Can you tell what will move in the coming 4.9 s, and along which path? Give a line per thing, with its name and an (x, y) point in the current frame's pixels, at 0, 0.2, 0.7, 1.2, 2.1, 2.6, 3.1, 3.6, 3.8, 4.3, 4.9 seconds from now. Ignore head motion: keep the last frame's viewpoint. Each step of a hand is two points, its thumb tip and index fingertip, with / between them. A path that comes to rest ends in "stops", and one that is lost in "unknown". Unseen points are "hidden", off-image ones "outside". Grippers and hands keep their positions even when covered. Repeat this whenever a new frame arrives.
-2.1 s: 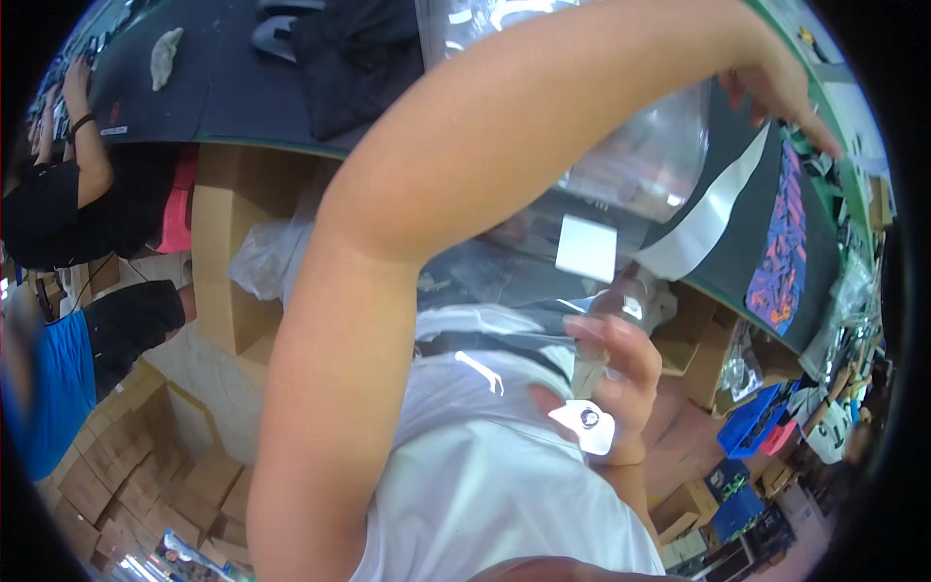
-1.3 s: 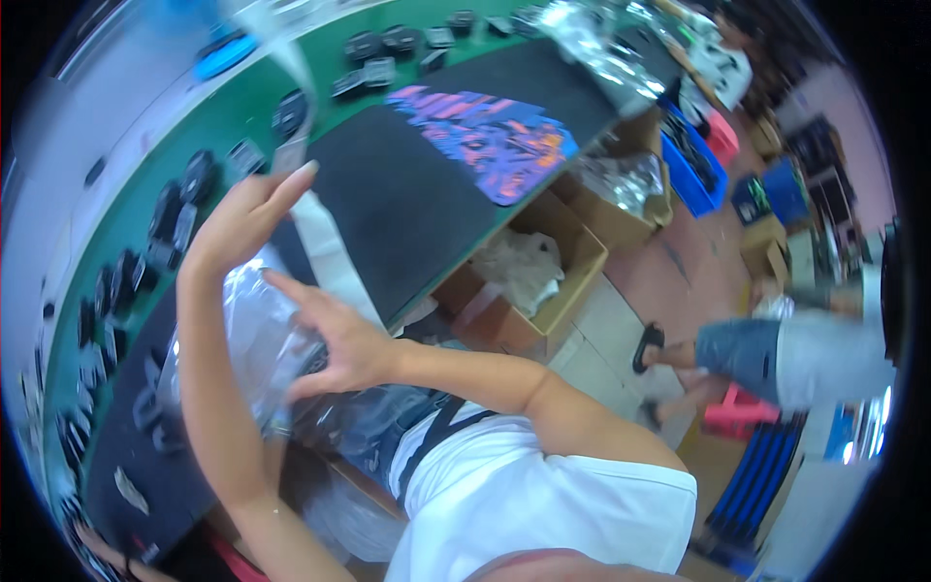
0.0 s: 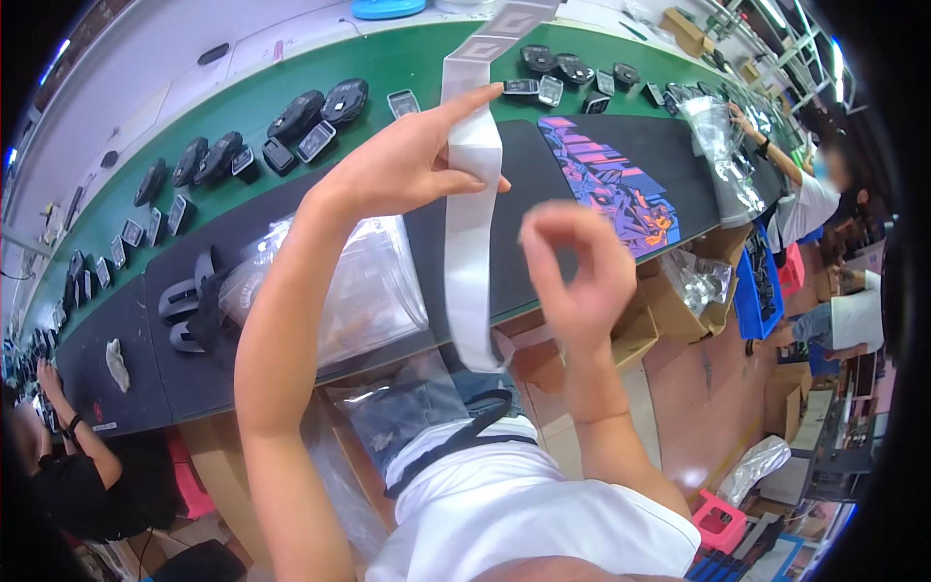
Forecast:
long white label strip: (474, 153) (473, 156) (472, 175) (477, 176) (452, 179) (466, 173) (468, 168) (476, 171) (461, 178) (474, 213) (477, 216)
white square sticker: hidden hidden hidden hidden hidden hidden (470, 168) (492, 174) (563, 192) (418, 392) (408, 388)
left hand: (472, 180)/(500, 94) (468, 181)/(500, 99) (480, 193)/(472, 187) (485, 201)/(479, 191) (466, 203)/(459, 191) (470, 190)/(468, 179) (464, 179)/(423, 178) (465, 175)/(428, 181) (449, 132)/(452, 160) (509, 133)/(469, 170) (501, 128)/(451, 166)
right hand: (528, 237)/(539, 215) (499, 187)/(520, 152) (498, 182)/(514, 173) (506, 180)/(523, 176) (486, 193)/(509, 182) (493, 181)/(505, 173) (500, 181)/(518, 174) (514, 183)/(524, 180) (588, 206)/(600, 206) (436, 384)/(446, 377) (426, 381)/(434, 373)

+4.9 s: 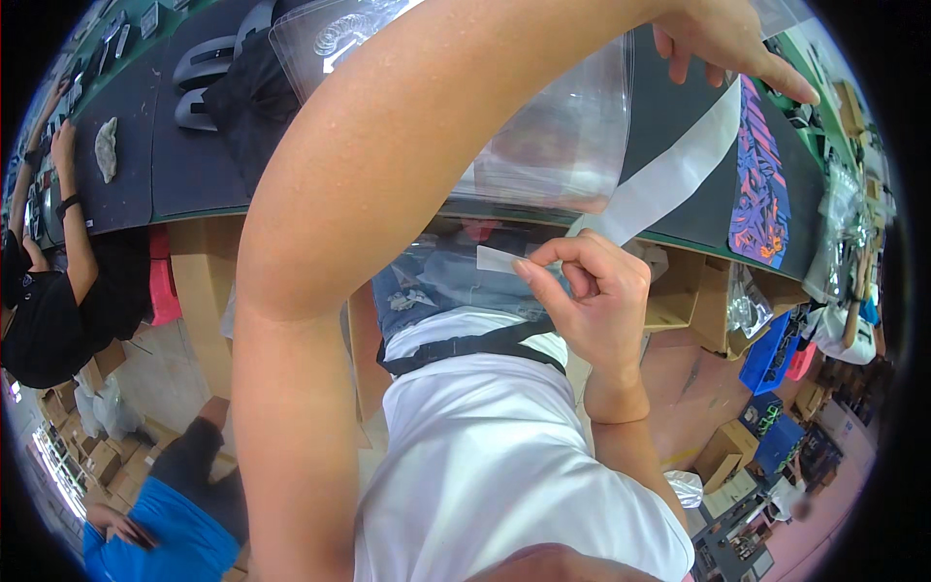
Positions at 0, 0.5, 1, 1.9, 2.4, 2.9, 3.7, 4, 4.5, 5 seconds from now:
long white label strip: (716, 128) (711, 122) (718, 73) (674, 98) (668, 123) hidden hidden hidden hidden hidden
white square sticker: (499, 260) (502, 232) (514, 242) (539, 229) (531, 225) (512, 236) (487, 251) (511, 256) (566, 268) (644, 287)
stack of clear plastic clamshell packs: (524, 145) (539, 151) (537, 130) (529, 183) (525, 154) (459, 119) (460, 172) (369, 204) (257, 255) (491, 38)
left hand: (816, 93)/(704, 55) (813, 107)/(730, 70) (785, 115)/(695, 66) (742, 52)/(701, 38) (708, 57)/(658, 12) (521, 278)/(470, 202) (333, 488)/(211, 406) (223, 207)/(263, 162) (242, 181)/(233, 133) unknown
right hand: (527, 263)/(545, 260) (531, 233)/(562, 221) (511, 245)/(508, 211) (582, 295)/(559, 360) (561, 293)/(547, 350) (503, 266)/(485, 284) (512, 218)/(495, 176) (469, 282)/(456, 244) (325, 324)/(311, 227) (784, 162)/(705, 123)

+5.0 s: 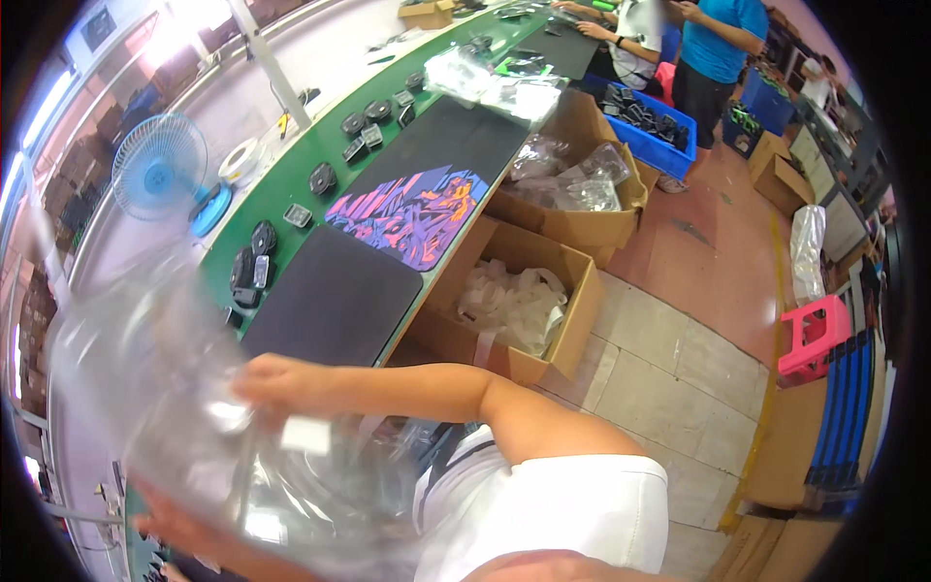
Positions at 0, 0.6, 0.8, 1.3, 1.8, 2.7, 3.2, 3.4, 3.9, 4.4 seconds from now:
white square sticker: (305, 434) (493, 182) (477, 127) hidden hidden hidden hidden hidden hidden hidden
stack of clear plastic clamshell packs: (233, 429) (443, 170) (431, 133) (468, 149) (465, 143) (459, 102) (454, 102) (451, 102) stops
left hand: (155, 472)/(143, 443) (362, 372)/(335, 339) (365, 378)/(336, 346) unknown
right hand: (230, 382)/(234, 403) (464, 134)/(474, 142) (437, 97)/(451, 108) (472, 130)/(488, 128) (475, 118)/(495, 111) (424, 132)/(421, 113) (426, 146)/(421, 109) (423, 141)/(418, 104) (418, 133)/(410, 110) (405, 130)/(403, 110)

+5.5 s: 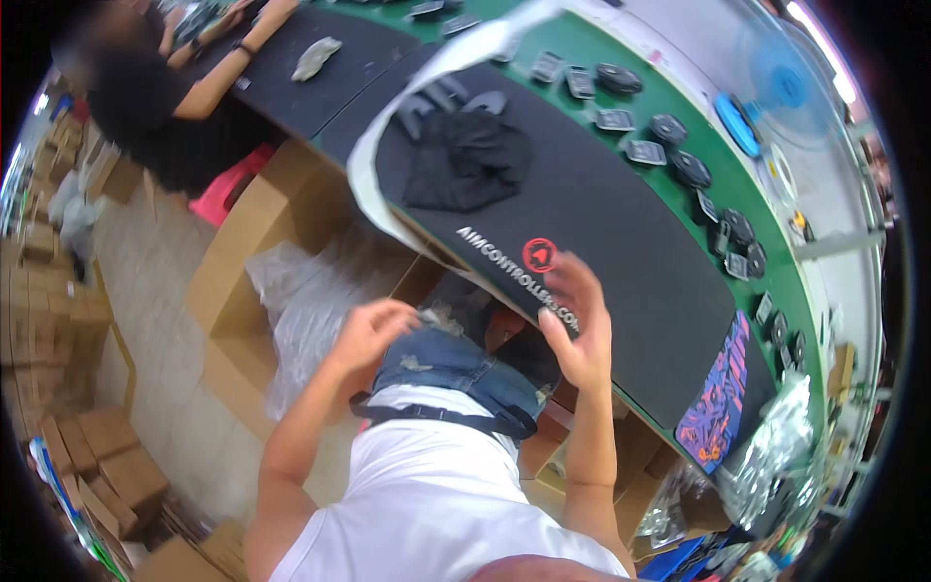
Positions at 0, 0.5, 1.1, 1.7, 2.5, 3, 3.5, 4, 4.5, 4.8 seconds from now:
large translucent plastic bag: (308, 313) (314, 308) (294, 310) (342, 311) (359, 312) (350, 317) (336, 314) (300, 316) (358, 305) (341, 290)
stack of clear plastic clamshell packs: hidden hidden hidden hidden hidden hidden hidden hidden (308, 291) (285, 285)
left hand: (407, 318)/(414, 315) (316, 311)/(288, 302) (446, 294)/(456, 262) (374, 322)/(378, 314) (371, 324)/(371, 328) (377, 314)/(372, 317) (373, 306)/(368, 313) (382, 298)/(376, 306) (341, 287)/(335, 296) (280, 283)/(265, 283)
right hand: (545, 313)/(565, 256) (481, 238)/(494, 172) (464, 346)/(463, 304) (443, 281)/(436, 277) (495, 278)/(453, 282) (512, 384)/(505, 404) (515, 317)/(510, 343) (523, 288)/(515, 313) (515, 325)/(499, 351) (480, 314)/(474, 311)

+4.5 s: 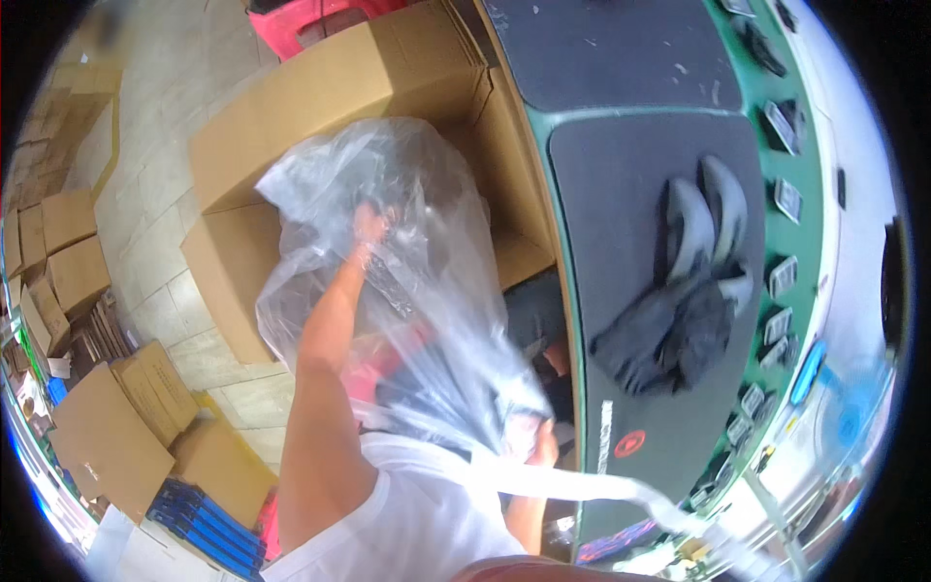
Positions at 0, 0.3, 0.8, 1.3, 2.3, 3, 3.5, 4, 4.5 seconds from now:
long white label strip: (633, 492) (633, 492) (633, 492) (633, 492) (633, 492) (633, 492) (633, 492) outside (791, 505)
large translucent plastic bag: (407, 276) (410, 291) (417, 356) stops
stack of clear plastic clamshell packs: (349, 189) (333, 212) (192, 234) (625, 558) (644, 493) (636, 491) (642, 504) (635, 517) (643, 516)
left hand: (390, 208)/(378, 209) (327, 213)/(306, 197) (150, 374)/(111, 333) (579, 559)/(642, 579) (633, 441)/(642, 457) (616, 454)/(627, 466) (692, 504)/(694, 506) (682, 498)/(682, 504) (697, 494)/(695, 498)
right hand: (548, 422)/(518, 423) (530, 396)/(524, 379) (495, 517)/(502, 500) (629, 541)/(654, 509) (535, 562)/(607, 515) (623, 502)/(653, 498) (623, 498)/(647, 486) outside/(785, 569) unknown

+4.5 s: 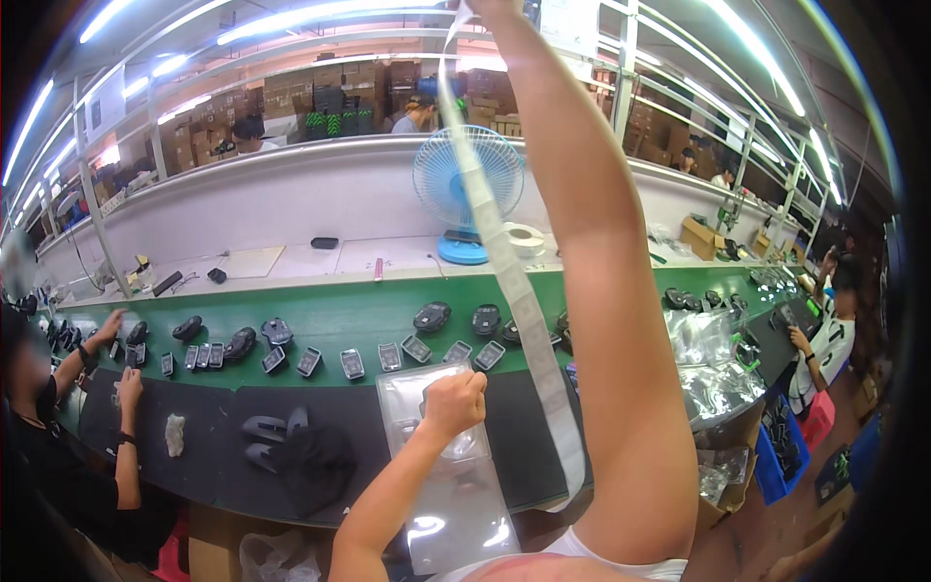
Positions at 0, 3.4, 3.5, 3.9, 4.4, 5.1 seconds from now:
long white label strip: (492, 233) (484, 444) (426, 436) (451, 429) (445, 428) (460, 436)
stack of clear plastic clamshell packs: (444, 466) (491, 465) stops
left hand: (477, 386)/(479, 387) (446, 341)/(461, 336) (420, 342)/(435, 335) (435, 332)/(442, 330) (409, 304)/(418, 303) (473, 358)/(481, 346)
right hand: outside (553, 562)/(556, 563) (532, 547)/(534, 546) (590, 530)/(594, 528) (540, 540)/(555, 531) (572, 538)/(578, 528)

